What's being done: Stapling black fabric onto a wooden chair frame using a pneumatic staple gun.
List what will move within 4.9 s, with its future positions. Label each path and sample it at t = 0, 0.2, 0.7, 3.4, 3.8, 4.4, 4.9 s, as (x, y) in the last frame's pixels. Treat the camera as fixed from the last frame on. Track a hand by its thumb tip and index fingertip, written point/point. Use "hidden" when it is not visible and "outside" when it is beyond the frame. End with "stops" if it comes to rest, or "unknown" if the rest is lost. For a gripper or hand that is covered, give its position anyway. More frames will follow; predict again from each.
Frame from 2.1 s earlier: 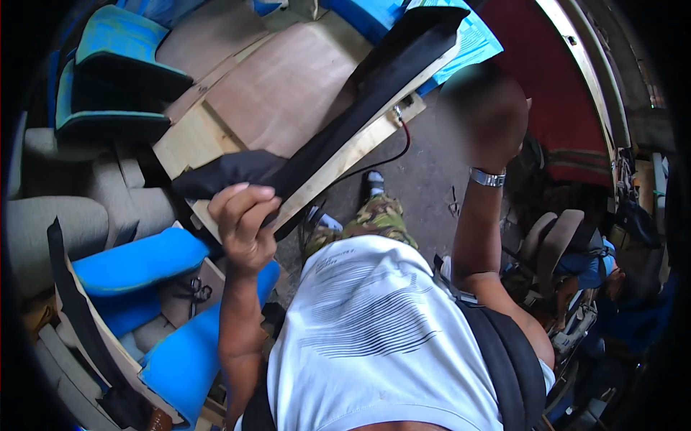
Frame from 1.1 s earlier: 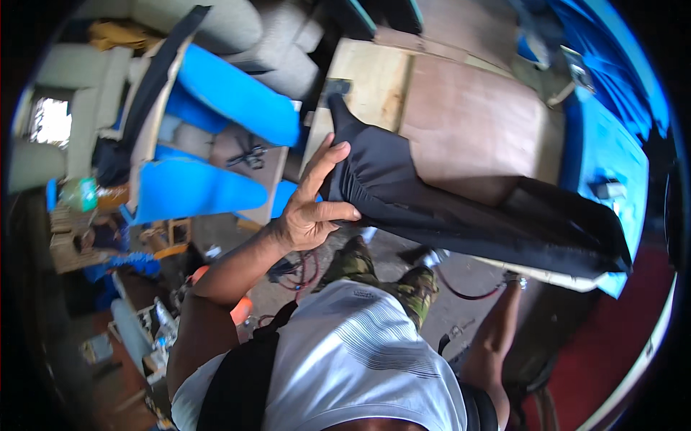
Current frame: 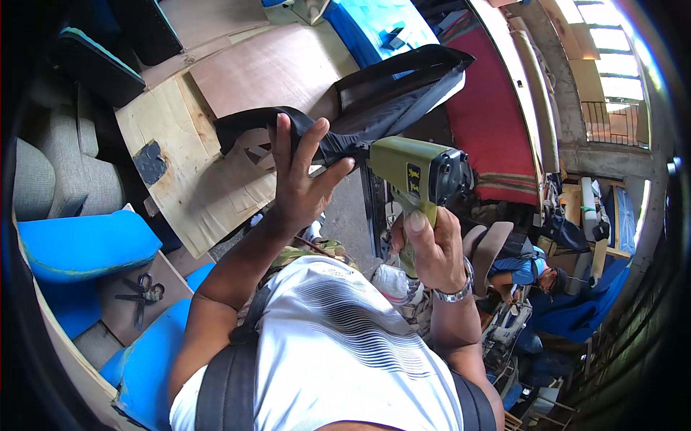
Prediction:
wooden chair frame with plywood seat: (297, 97) (293, 100) (302, 99) (366, 31) (328, 21) (331, 40) (323, 51)
black fabric cover: (362, 124) (361, 123) (349, 136) (380, 62) (362, 64) (359, 88) (347, 101)
green pneumatic staple gun: (412, 183) (410, 187) (507, 184) hidden hidden hidden hidden
left hand: (341, 168)/(348, 165) (339, 171)/(345, 167) (241, 180)/(271, 183) (284, 39)/(270, 53) (294, 53)/(279, 80) (283, 62)/(256, 80) (293, 117)/(292, 135)
right hand: (414, 219)/(401, 227) (412, 223)/(395, 231) (497, 194)/(487, 194) (312, 58)/(243, 54) (259, 53)/(251, 63) (244, 69)/(237, 90) (220, 80)/(210, 98)

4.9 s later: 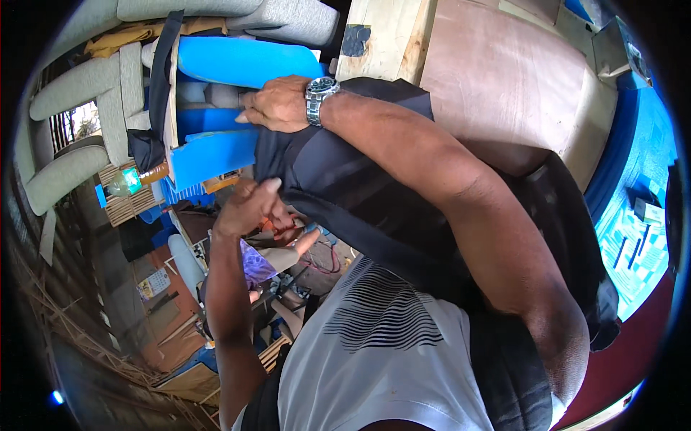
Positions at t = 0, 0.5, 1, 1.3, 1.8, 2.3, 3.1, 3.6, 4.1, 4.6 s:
wooden chair frame with plywood seat: (475, 135) (467, 137) (442, 164) (451, 178) (466, 166) (462, 159) (213, 148) (232, 141) (238, 142) (247, 144)
black fabric cover: (399, 210) (394, 215) (404, 217) (407, 246) (424, 209) (420, 206) (213, 160) (226, 152) (228, 153) (240, 152)
green pneumatic staple gun: hidden hidden hidden hidden (545, 228) (497, 271) (113, 384) (139, 153) (166, 146) (178, 143)
left hand: (280, 182)/(288, 187) (289, 121)/(304, 129) (279, 139)/(284, 131) (263, 169)/(258, 146) (234, 149)/(249, 132) (256, 122)/(261, 116) (204, 146)/(211, 130) (209, 151)/(221, 141) (209, 153)/(221, 135) (218, 156)/(234, 143)
right hand: (243, 120)/(261, 112) (238, 112)/(254, 105) (204, 43)/(221, 14) unknown

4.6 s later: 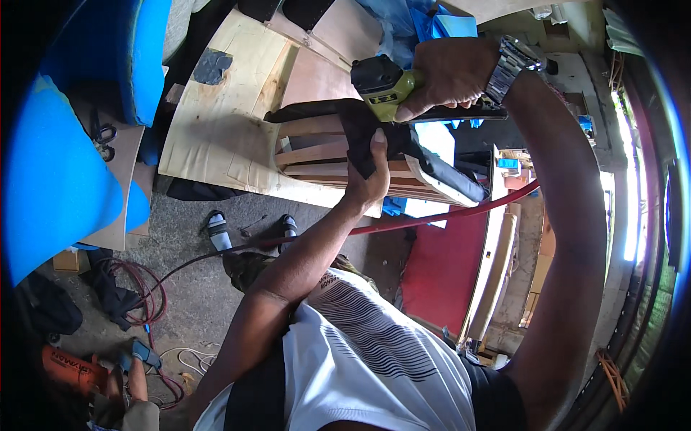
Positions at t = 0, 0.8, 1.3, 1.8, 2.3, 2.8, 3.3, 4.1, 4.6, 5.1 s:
wooden chair frame with plywood seat: (329, 140) (430, 163) (449, 180) (457, 180) (423, 156) (409, 162) (493, 172) (469, 192) (428, 197) (429, 163)
black fabric cover: (394, 140) (453, 165) (471, 189) (476, 188) (440, 174) (432, 171) (495, 186) (472, 193) (430, 207) (429, 182)
green pneumatic staple gun: (397, 92) (470, 281) (506, 260) (535, 204) (485, 139) (467, 135) (451, 251) (419, 233) (407, 209) (376, 148)
left hand: (381, 136)/(384, 129) (415, 157)/(400, 163) (423, 147)/(410, 173) (421, 163)/(445, 153) (394, 152)/(410, 151) (391, 150)/(407, 149) (477, 185)/(480, 155) (464, 207)/(472, 195) (417, 238)/(432, 215) (439, 246)/(420, 235)
right hand: (403, 119)/(442, 107) (475, 303)/(477, 285) (497, 269)/(499, 260) (521, 219)/(523, 205) (491, 170)/(491, 138) (476, 167)/(470, 141) (462, 268)/(462, 262) (426, 246)/(426, 241) (415, 223)/(414, 213) (372, 158)/(381, 149)

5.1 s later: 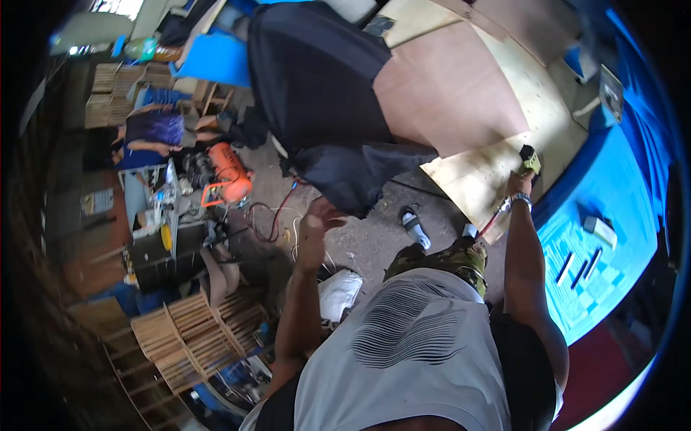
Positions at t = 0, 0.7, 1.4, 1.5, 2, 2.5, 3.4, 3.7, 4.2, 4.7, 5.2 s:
wooden chair frame with plywood seat: (405, 108) (384, 136) (335, 152) (360, 130) (414, 95) (406, 83) (435, 85) (426, 91) (368, 196) (381, 195) (361, 190)
black fabric cover: (324, 108) (282, 120) (267, 128) (288, 114) (343, 96) (340, 95) (352, 94) (352, 95) (292, 188) (308, 177) (289, 174)
green pneumatic staple gun: (528, 164) (513, 175) (513, 175) (513, 175) (513, 175) (513, 175) (525, 173) (509, 171) (450, 265) (390, 260) (373, 257)
left hand: (310, 212)/(336, 198) (241, 183)/(240, 163) (276, 187)/(276, 147) (284, 168)/(281, 134) (332, 137)/(367, 140) (368, 146)/(370, 136) (331, 190)/(329, 181) (367, 163)/(369, 150) (327, 238)/(331, 228) (334, 236)/(332, 228) (322, 229)/(318, 219)
right hand: (510, 170)/(533, 168) (324, 136)/(325, 142) (319, 201)/(334, 209) (340, 200)/(352, 206) (351, 210)/(356, 200) (401, 221)/(398, 211) (505, 187)/(508, 190) (492, 178)/(509, 183) (426, 285)/(425, 274) (372, 297)/(367, 279) (350, 291)/(349, 278)

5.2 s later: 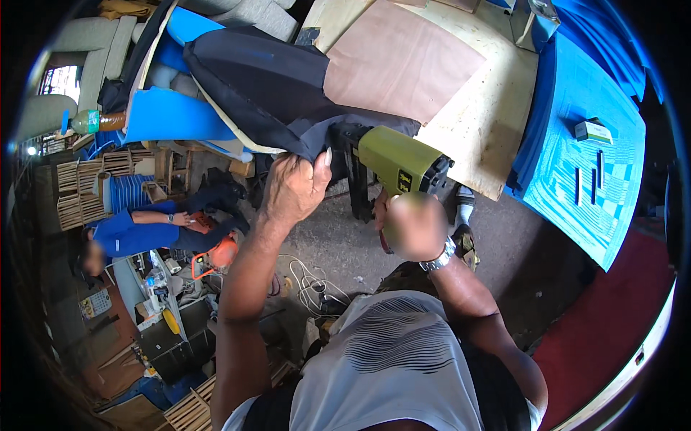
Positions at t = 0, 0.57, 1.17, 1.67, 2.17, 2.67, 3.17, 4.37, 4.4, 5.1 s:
wooden chair frame with plywood seat: (356, 92) (333, 115) (278, 124) (270, 73) (289, 92) (312, 95) (310, 99) (284, 83) (286, 76) (341, 30)
black fabric cover: (275, 97) (252, 124) (195, 148) (211, 77) (229, 99) (247, 104) (256, 106) (219, 97) (224, 95) (257, 67)
green pneumatic staple gun: (397, 167) (389, 196) (433, 202) (486, 106) (481, 136) (433, 106) (401, 100) (516, 212) (514, 208) (519, 106)
left hand: (328, 158)/(320, 151) (304, 201)/(296, 192) (223, 226)/(213, 223) (288, 111)/(257, 100) (293, 141)/(278, 133) (295, 140)/(283, 151) (292, 147)/(271, 145) (236, 165)/(236, 152) (239, 160)/(238, 149) (189, 121)/(171, 118)
right hand: (392, 199)/(382, 205) (368, 256)/(369, 237) (417, 285)/(409, 271) (477, 167)/(460, 167) (440, 213)/(445, 190) (419, 179)/(430, 155) (386, 164)/(421, 152) (492, 227)/(495, 239) (493, 222)/(496, 234) (505, 111)/(511, 111)

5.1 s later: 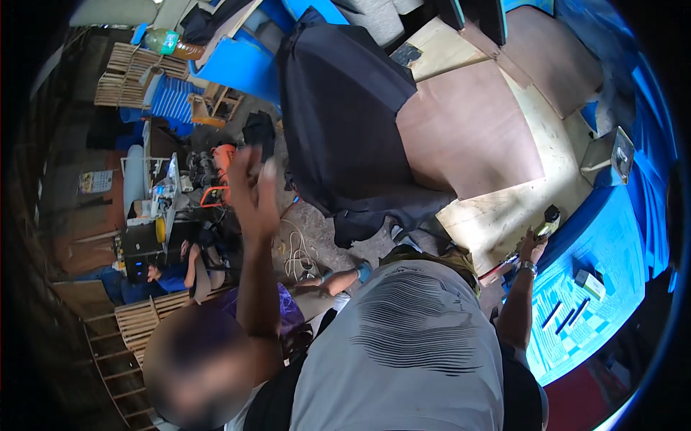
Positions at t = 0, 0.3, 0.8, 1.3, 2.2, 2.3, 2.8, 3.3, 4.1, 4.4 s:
wooden chair frame with plywood seat: (426, 145) (463, 141) (453, 164) (399, 205) (420, 250) (420, 254) (387, 252) (390, 267) (409, 175) (419, 168)
black fabric cover: (345, 140) (369, 135) (361, 166) (363, 249) (383, 242) (382, 247) (378, 272) (379, 277) (382, 207) (391, 208)
green pneumatic staple gun: (546, 224) (535, 240) (520, 274) (446, 353) (353, 308) (353, 312) (344, 294) (334, 278) (337, 324) (311, 299)
left hand: (273, 165)/(258, 149) (289, 139)/(281, 116) (302, 199)/(331, 189) (312, 268)/(321, 251) (340, 246)/(346, 273) (337, 256)/(347, 276) (322, 269)/(308, 279) (323, 273)/(304, 281) (352, 240)/(367, 251) (364, 244)/(380, 234)
right hand: (529, 229)/(534, 230) (522, 247)/(533, 246) (506, 286)/(523, 283) (430, 344)/(436, 345) (343, 321)/(371, 309) (342, 322)/(370, 311) (322, 296)/(343, 295) (321, 280)/(346, 285) (316, 313)/(328, 311) (282, 299)/(303, 305)

